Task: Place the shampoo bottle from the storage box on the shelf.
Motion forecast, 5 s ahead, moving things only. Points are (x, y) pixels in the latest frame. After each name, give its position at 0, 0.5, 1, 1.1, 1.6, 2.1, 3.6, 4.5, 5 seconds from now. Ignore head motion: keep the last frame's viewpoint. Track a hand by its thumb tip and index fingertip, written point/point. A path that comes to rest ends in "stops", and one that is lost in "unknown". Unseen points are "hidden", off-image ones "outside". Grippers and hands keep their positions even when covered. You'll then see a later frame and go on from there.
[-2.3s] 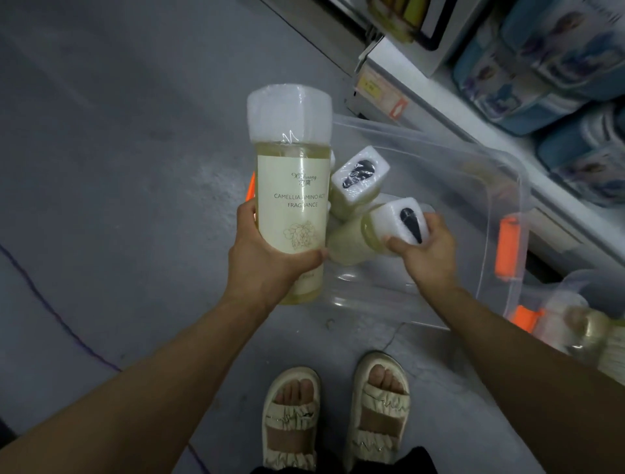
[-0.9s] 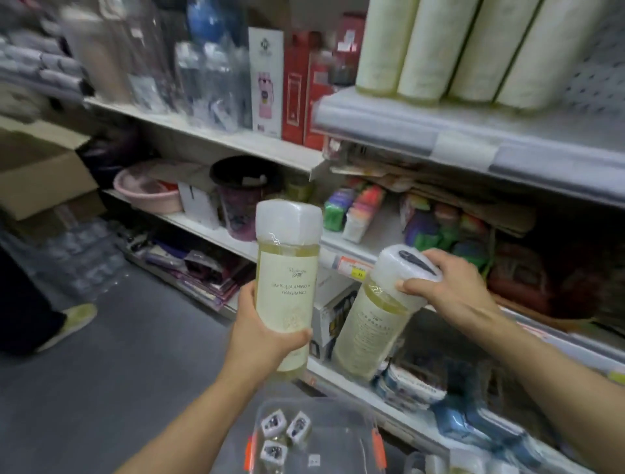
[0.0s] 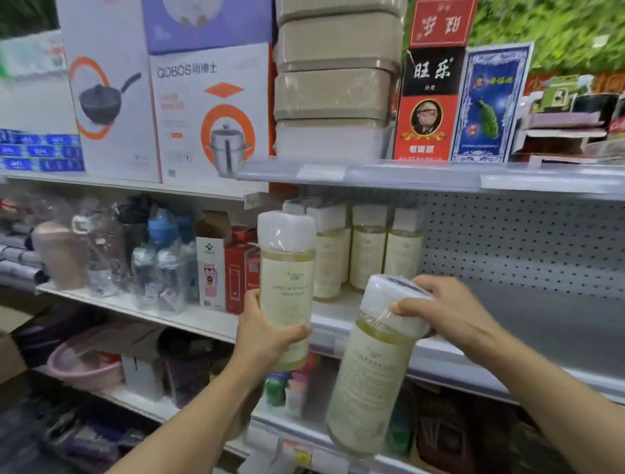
yellow shampoo bottle with white cap: (286, 290) (292, 262) (298, 268) (299, 267) (304, 263) stops
yellow shampoo bottle with white cap: (376, 366) (360, 335) (363, 330) (363, 329) (368, 300) (358, 277) (349, 273) (351, 267) (351, 267)
left hand: (310, 331)/(274, 291) (310, 287)/(282, 258) (311, 292)/(288, 263) (311, 296)/(288, 267) (298, 322)/(289, 282) (355, 317)/(318, 280) (276, 340)/(280, 306) (268, 361)/(275, 331) (249, 437)/(254, 399)
right hand: (387, 305)/(397, 307) (369, 265)/(377, 271) (358, 260)/(364, 264) (355, 260)/(364, 263) (358, 238)/(374, 248) (337, 206)/(363, 217) (315, 275)/(353, 253) (322, 323)/(350, 272) (290, 436)/(314, 378)

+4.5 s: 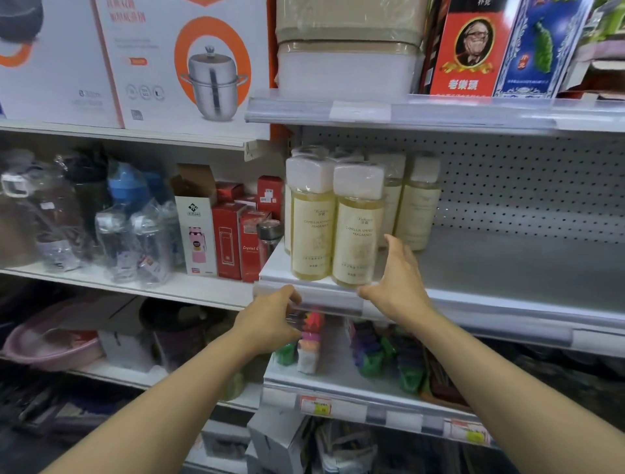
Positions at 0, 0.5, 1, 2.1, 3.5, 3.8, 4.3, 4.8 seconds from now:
left hand: (300, 333)/(301, 300) (288, 410)/(284, 371) outside outside outside outside outside outside
right hand: (358, 288)/(384, 231) (334, 405)/(348, 344) outside/(341, 452) outside outside outside outside outside

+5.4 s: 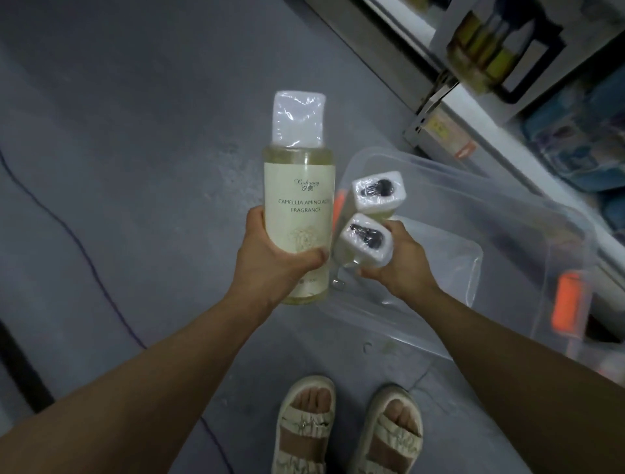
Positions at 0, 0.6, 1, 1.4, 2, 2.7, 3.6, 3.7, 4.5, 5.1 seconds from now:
yellow shampoo bottle with white cap: (299, 198) (312, 194) outside hidden hidden hidden hidden hidden hidden hidden
yellow shampoo bottle with white cap: (359, 249) (428, 238) outside hidden hidden hidden hidden hidden hidden hidden
left hand: (323, 252)/(283, 210) (340, 249)/(293, 205) (541, 142)/(423, 13) unknown
right hand: (352, 271)/(373, 227) (442, 226)/(461, 212) outside unknown

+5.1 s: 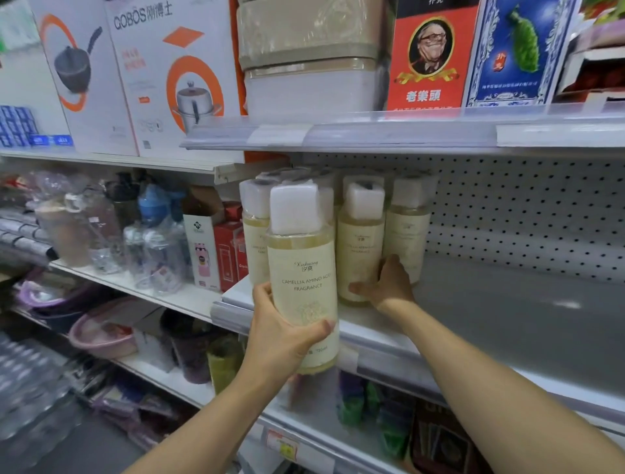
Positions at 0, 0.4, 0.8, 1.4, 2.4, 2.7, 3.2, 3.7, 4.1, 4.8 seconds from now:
yellow shampoo bottle with white cap: (303, 279) (317, 277) (389, 262) (401, 261) (398, 254) (398, 254) (398, 254) hidden hidden hidden
left hand: (333, 323)/(290, 281) (345, 323)/(304, 285) (409, 310)/(369, 275) (412, 311)/(399, 272) (364, 329)/(356, 285) (321, 385)/(312, 334) outside outside outside outside
right hand: (345, 285)/(375, 263) (348, 287)/(367, 261) (428, 278)/(441, 263) (438, 287)/(449, 271) (420, 320)/(442, 283) (389, 372)/(414, 318) outside outside outside outside

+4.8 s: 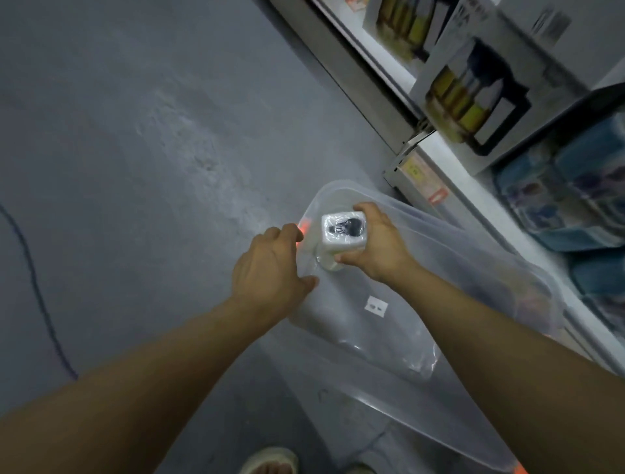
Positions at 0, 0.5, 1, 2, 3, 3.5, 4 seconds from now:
yellow shampoo bottle with white cap: (340, 237) (374, 250) outside hidden outside outside outside
left hand: (316, 274)/(297, 234) (336, 286)/(317, 228) (524, 359)/(452, 199) unknown
right hand: (333, 257)/(351, 208) (389, 235)/(409, 219) unknown

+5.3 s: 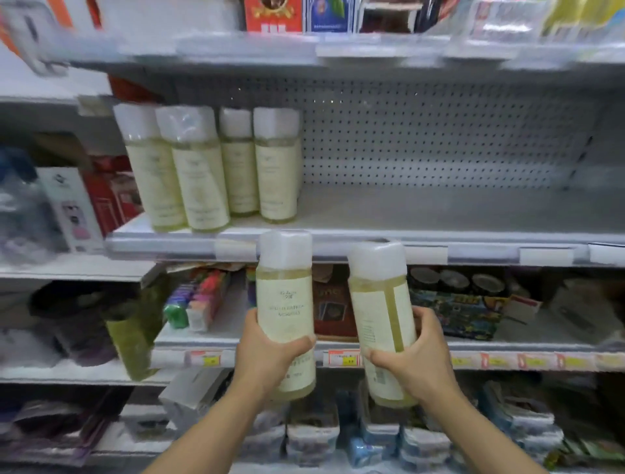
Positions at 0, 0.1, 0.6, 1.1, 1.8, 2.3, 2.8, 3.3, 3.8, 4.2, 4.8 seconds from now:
yellow shampoo bottle with white cap: (285, 315) (289, 279) (312, 128) (271, 117) (260, 125) (261, 118) (254, 117) stops
yellow shampoo bottle with white cap: (385, 324) (387, 301) (353, 242) (336, 228) (323, 227) (323, 225) (328, 220) (316, 187) (306, 204) (305, 185) (297, 195)
left hand: (312, 339)/(275, 311) (314, 313)/(274, 285) (301, 210)/(257, 188) (273, 193)/(233, 179) (271, 193)/(221, 184) (270, 196)/(227, 186) (255, 211)/(229, 194) (340, 171)/(314, 161) (330, 147)/(308, 147) (286, 206)/(264, 174) (263, 222)/(249, 200)
right hand: (362, 354)/(402, 308) (366, 328)/(408, 285) (348, 243)/(382, 205) (325, 221)/(354, 185) (306, 221)/(335, 187) (305, 220)/(336, 187) (309, 217)/(342, 182) (316, 215)/(353, 171) (315, 232)/(323, 185) (292, 208)/(320, 175) (287, 219)/(304, 195)

